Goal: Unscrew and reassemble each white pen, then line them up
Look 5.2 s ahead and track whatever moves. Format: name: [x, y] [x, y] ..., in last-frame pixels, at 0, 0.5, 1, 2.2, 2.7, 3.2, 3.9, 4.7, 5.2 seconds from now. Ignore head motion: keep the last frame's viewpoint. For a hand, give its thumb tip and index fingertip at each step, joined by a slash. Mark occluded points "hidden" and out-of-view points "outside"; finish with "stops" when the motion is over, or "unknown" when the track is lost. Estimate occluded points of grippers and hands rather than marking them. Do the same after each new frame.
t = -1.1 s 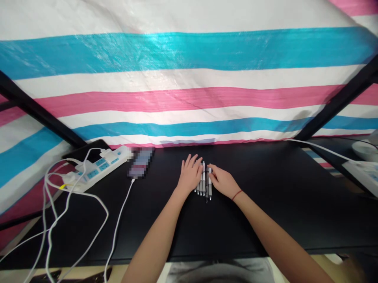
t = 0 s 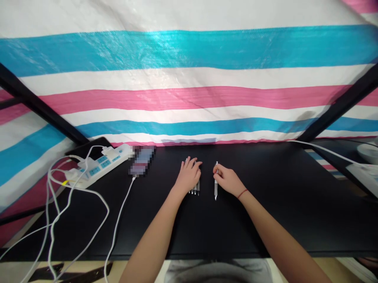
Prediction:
white pen with grey grip: [216, 181] [217, 179] [217, 168] [214, 165] [214, 162] stops
bunch of white pens: [193, 182] [189, 177] stops
left hand: [199, 170]/[202, 163] [198, 174]/[203, 164] [203, 170]/[202, 163] [209, 171]/[209, 163] [201, 164]/[203, 160] stops
right hand: [217, 175]/[215, 176] [218, 173]/[216, 173] [220, 164]/[225, 154] [228, 159]/[227, 162] [231, 157]/[231, 162] [232, 156]/[232, 164] [234, 156]/[233, 163] [230, 161]/[230, 158] [230, 161]/[230, 158]

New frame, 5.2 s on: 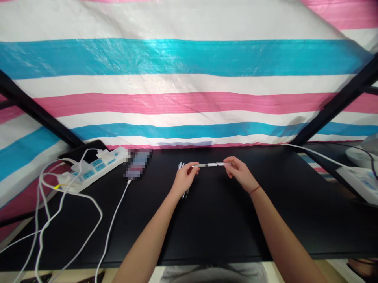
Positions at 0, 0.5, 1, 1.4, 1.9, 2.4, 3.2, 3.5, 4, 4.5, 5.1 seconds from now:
left hand: [197, 167]/[199, 164] [194, 165]/[195, 162] [191, 162]/[192, 161] [191, 162]/[190, 158] [193, 165]/[192, 161] stops
right hand: [225, 165]/[225, 162] [229, 161]/[229, 161] [233, 159]/[234, 158] [232, 161]/[233, 158] [229, 162]/[231, 159] [232, 161]/[233, 158] [224, 166]/[225, 161] [225, 164]/[224, 164] [228, 161]/[227, 166] [228, 161]/[227, 166] [227, 163]/[226, 160]

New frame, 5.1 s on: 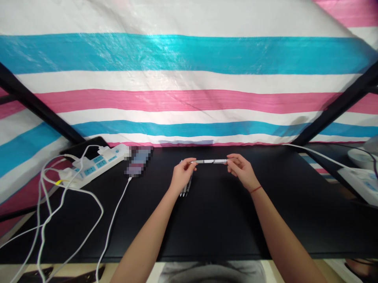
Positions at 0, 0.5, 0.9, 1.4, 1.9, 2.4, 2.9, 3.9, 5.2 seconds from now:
white pen with grey grip: [210, 161] [210, 161] [212, 163] [214, 161] [223, 169] [220, 175] [219, 175] [219, 174] [220, 170]
left hand: [196, 163]/[196, 160] [196, 163]/[197, 160] [197, 164]/[198, 161] [199, 165]/[199, 161] [218, 178]/[216, 178] [222, 185]/[221, 181] stops
right hand: [229, 162]/[227, 159] [228, 161]/[227, 160] [229, 160]/[230, 168] [234, 156]/[229, 157] [232, 157]/[231, 150] [220, 168]/[221, 157] [220, 167]/[221, 157] [220, 167]/[221, 156] [221, 166]/[223, 152]

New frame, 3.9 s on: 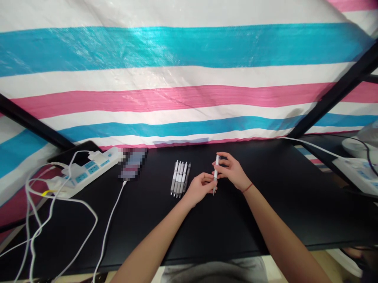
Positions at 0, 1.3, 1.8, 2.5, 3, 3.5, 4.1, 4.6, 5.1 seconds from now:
white pen with grey grip: [216, 173] [216, 169] [203, 160] [219, 159] [218, 158] [215, 156] stops
left hand: [220, 182]/[215, 180] [219, 182]/[215, 179] [208, 171]/[205, 166] [204, 171]/[205, 167] [196, 166]/[198, 164] [182, 160]/[183, 158] [178, 160]/[181, 158] [178, 161]/[181, 159] [177, 163]/[182, 162]
right hand: [216, 166]/[217, 155] [216, 166]/[218, 150] [209, 172]/[209, 172] [220, 164]/[223, 164] [219, 165]/[219, 164] [216, 163]/[216, 161] stops

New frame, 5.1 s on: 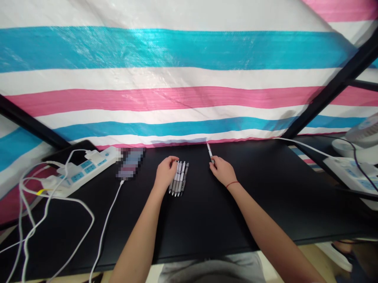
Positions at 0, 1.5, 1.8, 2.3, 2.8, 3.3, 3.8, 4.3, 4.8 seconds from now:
dark grey translucent pen: [185, 178] [202, 165] [202, 160] [201, 160] [203, 160] [202, 160] [203, 159] [204, 155] [204, 156]
left hand: [176, 162]/[180, 161] [198, 172]/[197, 163] [190, 165]/[192, 161] [189, 163]/[190, 160] [189, 164]/[190, 160] [189, 163]/[190, 160] [188, 162]/[188, 160] [182, 160]/[181, 158] [183, 161]/[183, 158]
right hand: [212, 163]/[211, 160] [216, 160]/[214, 159] [217, 160]/[214, 156] [218, 157]/[215, 157] [217, 158]/[216, 162] [216, 161]/[215, 157] [219, 159]/[218, 156] [227, 154]/[227, 153] [227, 157]/[226, 154]

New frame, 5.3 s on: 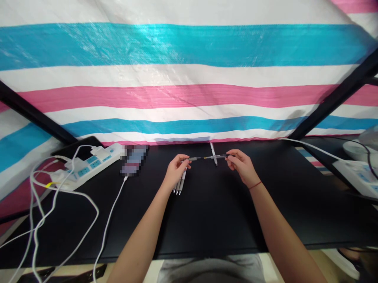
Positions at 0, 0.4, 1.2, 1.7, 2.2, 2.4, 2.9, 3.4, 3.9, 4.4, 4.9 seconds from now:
dark grey translucent pen: [208, 157] [207, 160] [207, 161] [207, 161] [207, 160] [207, 160] [207, 160] [209, 160] [219, 163] [216, 172] [216, 172]
left hand: [188, 160]/[189, 158] [193, 163]/[193, 161] [194, 163]/[195, 160] [194, 163]/[195, 160] [193, 162]/[194, 159] [192, 162]/[193, 159] [193, 161]/[193, 160] [195, 163]/[196, 161] [214, 173]/[213, 176] [218, 179]/[216, 178] [219, 179]/[215, 179]
right hand: [228, 157]/[227, 154] [224, 159]/[222, 156] [222, 160]/[220, 157] [222, 157]/[221, 169] [224, 157]/[224, 164] [224, 158]/[224, 160] [224, 158]/[224, 162] [225, 156]/[225, 162] [223, 156]/[227, 147] [217, 163]/[219, 154] [216, 164]/[219, 154]

